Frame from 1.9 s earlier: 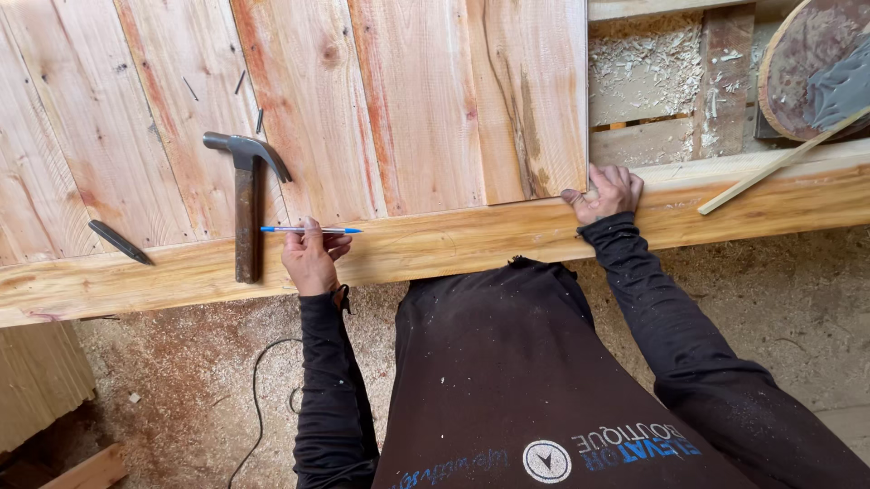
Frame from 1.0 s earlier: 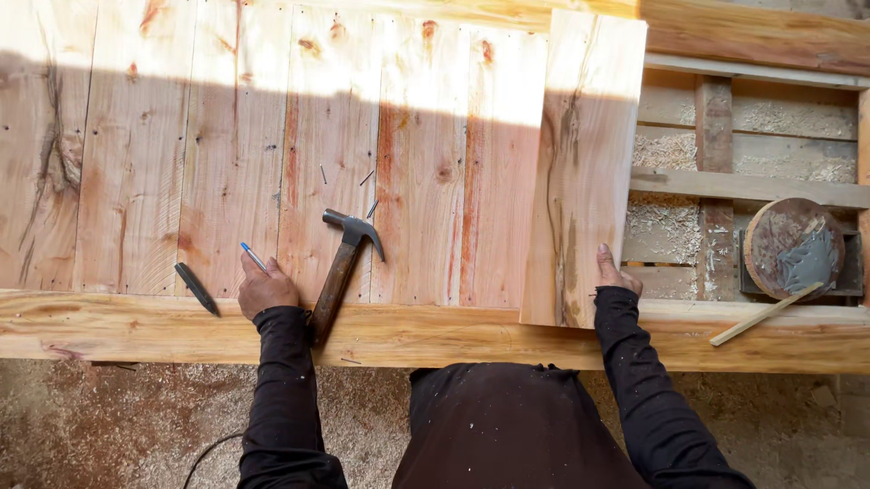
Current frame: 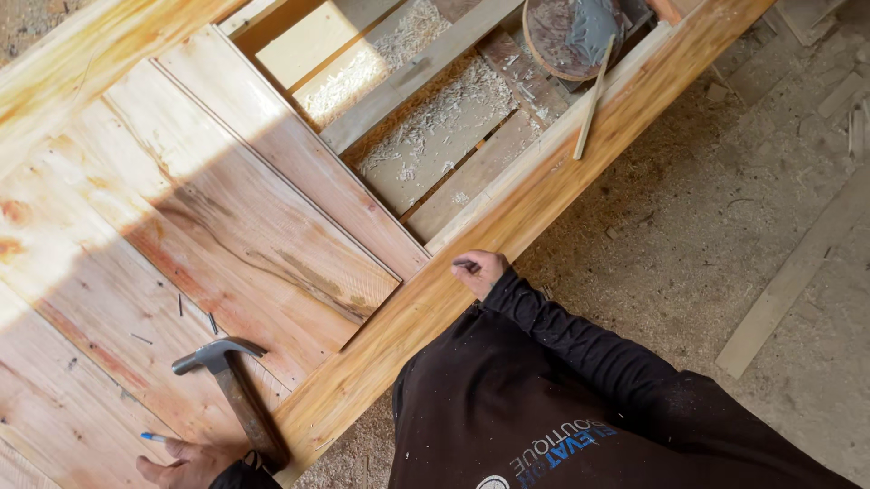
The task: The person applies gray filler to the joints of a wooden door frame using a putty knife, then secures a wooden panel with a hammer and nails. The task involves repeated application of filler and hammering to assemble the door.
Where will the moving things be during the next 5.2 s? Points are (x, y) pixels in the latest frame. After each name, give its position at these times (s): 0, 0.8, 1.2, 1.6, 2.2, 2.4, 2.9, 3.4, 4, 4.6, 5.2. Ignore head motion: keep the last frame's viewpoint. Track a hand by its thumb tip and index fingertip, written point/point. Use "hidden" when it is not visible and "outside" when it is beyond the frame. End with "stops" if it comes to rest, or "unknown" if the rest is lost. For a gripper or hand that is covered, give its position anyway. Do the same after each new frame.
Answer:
blue ballpoint pen: (163, 440) hidden hidden hidden hidden hidden hidden outside stops
thin wooden spreading stick: (594, 98) (594, 98) (576, 104) (573, 77) (562, 40) (568, 42) (561, 55) (486, 107) (267, 141) (283, 131) (266, 128)
left hand: (169, 443)/(139, 458) (591, 135)/(570, 126) (566, 120)/(556, 123) (557, 91)/(551, 91) (562, 53)/(562, 54) (573, 62)/(563, 61) (562, 67)/(564, 74) (485, 114)/(479, 106) (271, 148)/(259, 142) (298, 134)/(277, 135) (289, 147)/(267, 140)
right hand: (456, 268)/(457, 261) (587, 186)/(589, 178) (588, 121)/(592, 110) (577, 109)/(593, 95) (564, 118)/(583, 103) (565, 116)/(581, 103) (560, 118)/(581, 101) (582, 140)/(596, 120) (586, 134)/(601, 113) (593, 132)/(609, 109) (599, 132)/(615, 107)

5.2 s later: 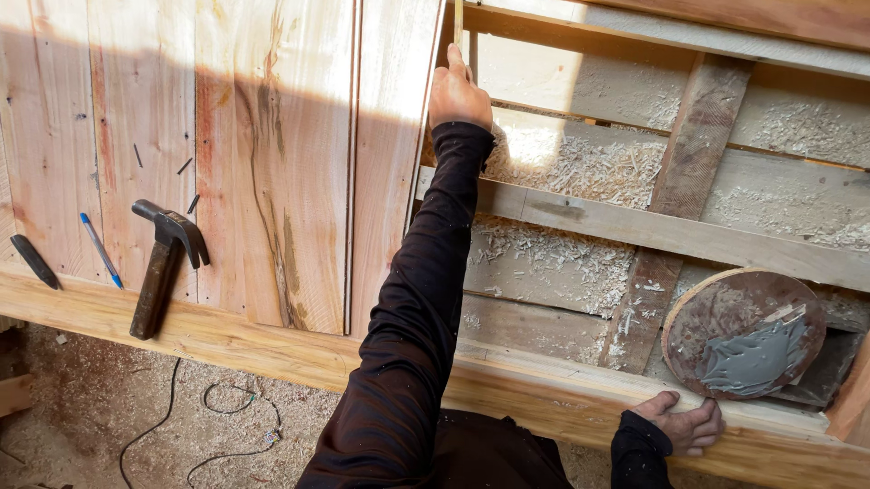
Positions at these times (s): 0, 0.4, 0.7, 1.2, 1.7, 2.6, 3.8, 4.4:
thin wooden spreading stick: (458, 48) (488, 55) (539, 63) (521, 69) (525, 76) (713, 334) (389, 261) (380, 237)
left hand: (457, 85)/(448, 48) (492, 95)/(475, 54) (538, 100)/(527, 56) (521, 77)/(525, 60) (521, 79)/(520, 51) (692, 338)/(718, 335) (394, 266)/(377, 242) (393, 265)/(372, 225)
right hand: (670, 398)/(708, 403) (671, 393)/(709, 398) (670, 394)/(708, 400) (667, 390)/(704, 393) (666, 389)/(702, 395) (663, 370)/(707, 373) (621, 390)/(656, 394) (617, 399)/(649, 403)

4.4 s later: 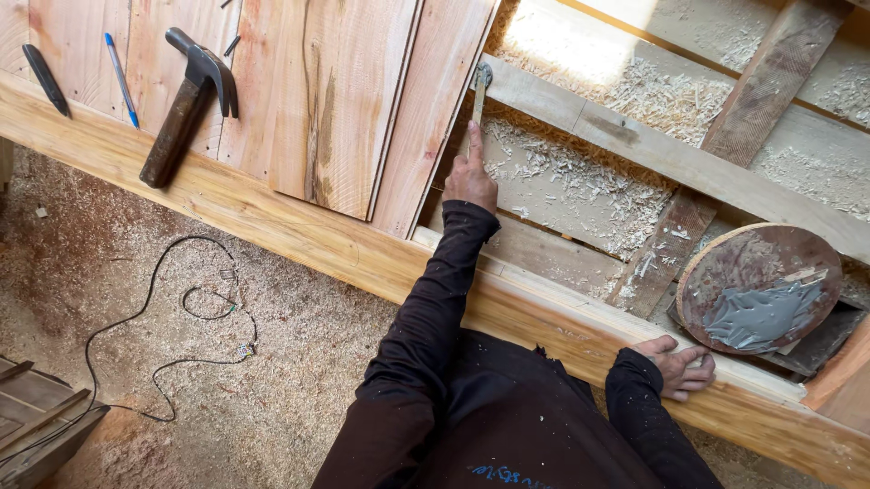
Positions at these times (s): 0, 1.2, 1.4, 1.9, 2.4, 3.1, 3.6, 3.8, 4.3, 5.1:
thin wooden spreading stick: (474, 136) (488, 132) (504, 144) (531, 161) (517, 151) (524, 144) (497, 148) (471, 144) (473, 125) (488, 126)
left hand: (478, 170)/(471, 120) (479, 169)/(484, 129) (493, 182)/(501, 140) (523, 172)/(527, 147) (512, 154)/(513, 137) (516, 170)/(526, 138) (488, 172)/(500, 143) (470, 158)/(467, 134) (471, 139)/(474, 110) (486, 143)/(490, 111)
right hand: (673, 342)/(701, 351) (682, 335)/(714, 343) (682, 334)/(715, 342) (672, 331)/(704, 336) stops

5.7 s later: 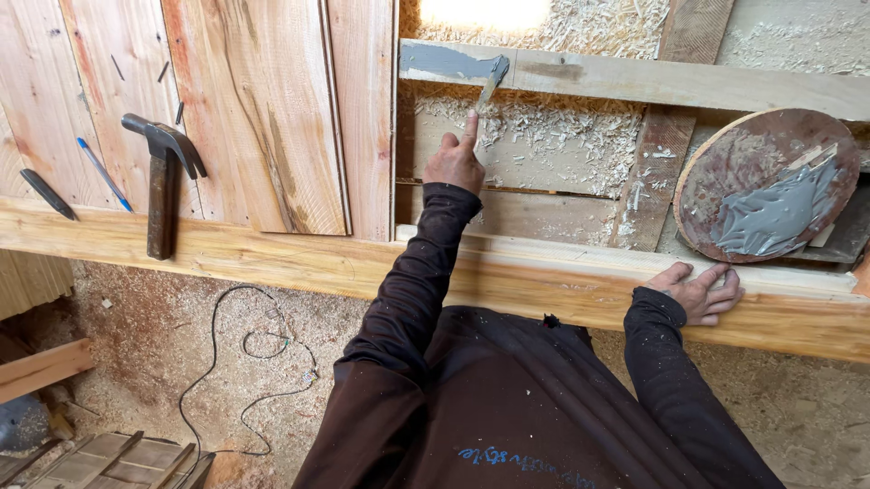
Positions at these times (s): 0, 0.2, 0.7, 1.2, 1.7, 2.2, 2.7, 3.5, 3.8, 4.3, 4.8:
thin wooden spreading stick: (472, 122) (466, 119) (744, 206) (728, 231) (641, 242) (484, 252) (487, 234) (533, 210) (539, 201) (513, 197) (467, 198)
left hand: (464, 147)/(473, 108) (460, 147)/(470, 110) (741, 220)/(768, 207) (715, 236)/(745, 221) (640, 249)/(641, 239) (483, 250)/(498, 251) (480, 237)/(504, 252) (526, 233)/(528, 244) (534, 228)/(538, 240) (498, 205)/(504, 234) (448, 219)/(453, 240)
right hand: (683, 263)/(720, 263) (696, 271)/(739, 270) (715, 253)/(760, 251) (720, 252)/(761, 249) (697, 274)/(745, 272) (520, 318)/(569, 315) (442, 314)/(510, 307) (437, 314)/(503, 305) (442, 316)/(505, 307) (437, 315)/(503, 306) (436, 311)/(502, 306)

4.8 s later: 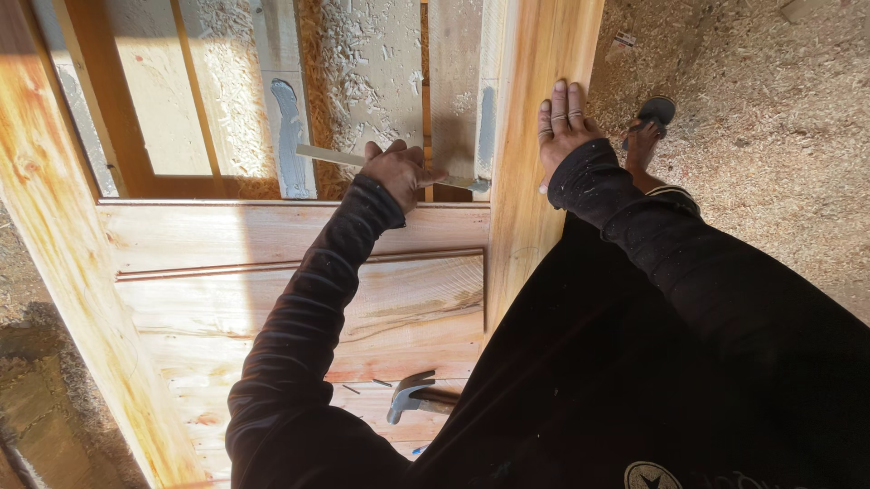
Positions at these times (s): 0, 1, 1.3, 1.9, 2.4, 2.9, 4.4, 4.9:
thin wooden spreading stick: (391, 168) (389, 163) (385, 142) (397, 215) (471, 263) (448, 269) (394, 268) (396, 279)
left hand: (412, 186)/(440, 178) (428, 181)/(440, 176) (420, 158)/(438, 152) (429, 201)/(440, 173) (478, 251)/(458, 222) (460, 265)/(453, 226) (409, 242)/(418, 223) (417, 242)/(424, 232)
right hand: (545, 188)/(552, 103) (545, 180)/(551, 98) (545, 184)/(549, 99) (541, 176)/(547, 86) (540, 163)/(543, 69) (540, 157)/(544, 63) (548, 160)/(550, 64) (547, 162)/(546, 70)

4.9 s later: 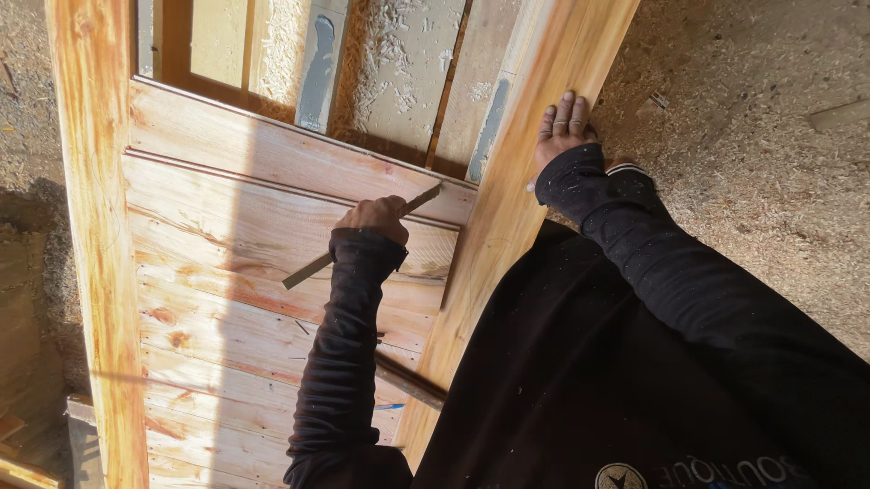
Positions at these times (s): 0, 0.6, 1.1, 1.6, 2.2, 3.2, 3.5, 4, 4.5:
thin wooden spreading stick: (363, 236) (368, 210) (387, 163) (340, 164) (443, 256) (449, 257) (425, 265) (451, 209) (463, 204)
left hand: (393, 208)/(403, 203) (408, 193)/(412, 188) (436, 166)/(429, 172) (381, 169)/(388, 164) (454, 247)/(450, 208) (456, 231)/(428, 216) (426, 242)/(396, 235) (465, 213)/(446, 178) (472, 225)/(453, 192)
right hand: (534, 183)/(555, 100) (534, 183)/(554, 97) (533, 185)/(555, 99) (533, 182)/(556, 97) (533, 177)/(559, 91) (550, 172)/(553, 91) (562, 165)/(550, 93) (644, 97)/(636, 74) (684, 147)/(693, 127)

